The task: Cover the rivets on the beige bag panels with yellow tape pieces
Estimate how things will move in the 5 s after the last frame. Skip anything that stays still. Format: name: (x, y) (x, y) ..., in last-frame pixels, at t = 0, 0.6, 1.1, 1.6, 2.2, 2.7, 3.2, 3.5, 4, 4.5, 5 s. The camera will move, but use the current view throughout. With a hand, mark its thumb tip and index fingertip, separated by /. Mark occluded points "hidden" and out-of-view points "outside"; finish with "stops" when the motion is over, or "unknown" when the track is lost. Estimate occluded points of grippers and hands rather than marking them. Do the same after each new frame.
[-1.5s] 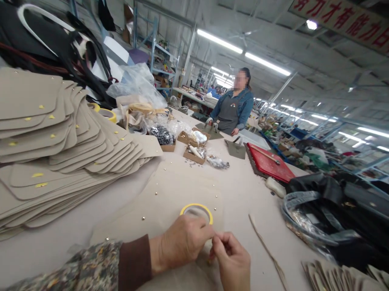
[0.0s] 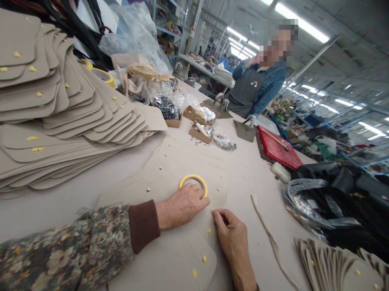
yellow tape roll: (193, 188) (200, 194) (198, 192) (195, 188) (195, 189) (196, 188) (198, 187) (201, 190) (201, 189) (206, 187) (199, 183)
left hand: (199, 203)/(200, 207) (210, 210)/(221, 200) (206, 207)/(205, 210) (201, 205)/(201, 208) (198, 206)/(200, 209) unknown
right hand: (215, 211)/(212, 216) (219, 211)/(216, 204) (216, 212)/(212, 212) (220, 199)/(219, 204) (216, 196)/(216, 201) (216, 200)/(212, 203) (214, 206)/(211, 211) (222, 206)/(217, 202) (217, 205)/(213, 204) (222, 200)/(219, 207) (220, 200)/(220, 208)

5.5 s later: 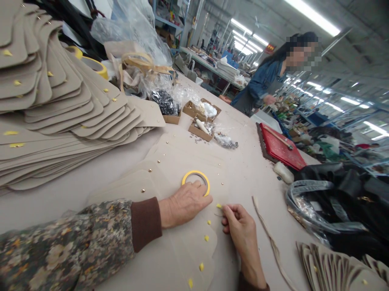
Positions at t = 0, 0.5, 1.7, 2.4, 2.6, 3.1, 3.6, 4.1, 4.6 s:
yellow tape roll: (196, 184) (200, 184) (205, 185) (195, 183) (194, 183) (192, 182) (198, 184) (196, 179) (193, 178)
left hand: (202, 200)/(202, 203) (203, 197)/(206, 202) (209, 199)/(209, 208) (202, 200)/(203, 203) (200, 199)/(201, 203) (197, 194)/(201, 201) (208, 196)/(217, 190) (201, 196)/(204, 197) (200, 191)/(200, 195)
right hand: (224, 206)/(223, 210) (215, 211)/(213, 220) (221, 202)/(218, 203) (217, 193)/(216, 200) (220, 194)/(223, 197) (218, 197)/(214, 202) (216, 199)/(214, 194) (214, 197)/(209, 198) (217, 196)/(215, 201)

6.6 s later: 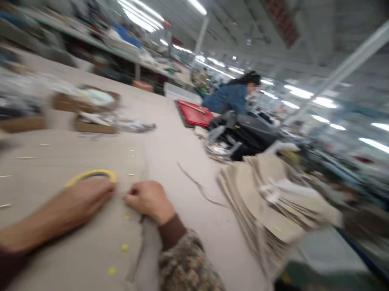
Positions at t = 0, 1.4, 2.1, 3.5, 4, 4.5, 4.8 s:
yellow tape roll: (92, 183) (89, 168) (86, 176) (81, 177) (87, 177) (94, 175) (94, 176)
left hand: (130, 190)/(127, 190) (100, 176)/(103, 177) (98, 186)/(102, 188) (101, 183)/(109, 168) (102, 182)/(104, 184) (108, 184)/(109, 186) (109, 186)/(109, 188)
right hand: (135, 192)/(141, 195) (118, 169)/(127, 174) (118, 176)/(125, 182) (114, 178)/(110, 175) (109, 179)/(106, 183) (124, 176)/(134, 182) (124, 179)/(132, 186)

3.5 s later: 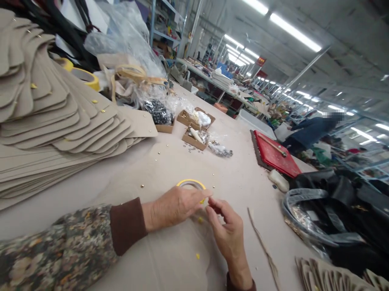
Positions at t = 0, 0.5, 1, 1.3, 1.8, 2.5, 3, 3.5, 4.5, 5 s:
left hand: (201, 206)/(211, 196) (200, 205)/(201, 207) (198, 205)/(198, 207) (197, 206)/(197, 208) (195, 208)/(196, 211) (202, 207)/(212, 197) (200, 205)/(201, 205) (196, 205)/(197, 209) (194, 203)/(195, 207) (202, 201)/(206, 199)
right hand: (212, 209)/(208, 202) (210, 208)/(205, 210) (214, 206)/(214, 213) (210, 207)/(210, 215) (211, 210)/(211, 218) (211, 209)/(208, 208) (209, 207)/(204, 207) (217, 199)/(216, 204) (211, 198)/(210, 203) (210, 204)/(208, 199)

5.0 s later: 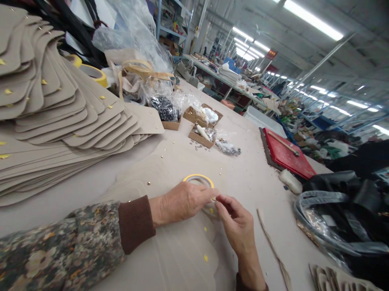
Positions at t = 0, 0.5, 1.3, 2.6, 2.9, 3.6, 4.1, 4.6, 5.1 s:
yellow tape roll: (199, 188) (199, 187) (198, 176) (196, 179) (194, 179) (194, 180) (195, 182) (203, 181) (201, 185)
left hand: (210, 201)/(213, 199) (205, 202)/(207, 204) (206, 189)/(205, 191) (203, 192)/(203, 195) (205, 193)/(203, 195) (204, 193)/(202, 195) (205, 198)/(204, 200) (212, 195)/(215, 195) (213, 200)/(221, 188)
right hand: (218, 204)/(216, 198) (217, 204)/(211, 204) (220, 190)/(219, 197) (218, 192)/(217, 199) (215, 200)/(214, 208) (223, 194)/(225, 188) (226, 190)/(226, 185) (236, 190)/(235, 188) (220, 200)/(216, 196)

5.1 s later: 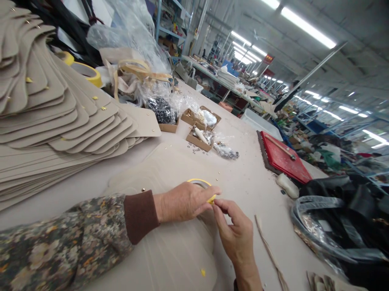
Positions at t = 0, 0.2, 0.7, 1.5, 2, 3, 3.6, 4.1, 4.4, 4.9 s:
yellow tape roll: (198, 192) (201, 193) (200, 190) (193, 186) (191, 186) (195, 182) (199, 187) (199, 189) (202, 190) (195, 187)
left hand: (210, 207)/(219, 195) (211, 208)/(218, 200) (213, 203)/(210, 205) (201, 200)/(202, 204) (199, 201)/(200, 205) (199, 194)/(203, 197) (208, 201)/(218, 190) (210, 200)/(211, 200) (211, 205)/(208, 208) (203, 204)/(202, 206)
right hand: (218, 208)/(214, 203) (217, 208)/(213, 209) (216, 203)/(214, 208) (216, 203)/(218, 211) (216, 203)/(219, 206) (225, 202)/(218, 197) (217, 204)/(212, 200) (218, 205)/(214, 205) (218, 201)/(217, 207) (212, 208)/(215, 217)

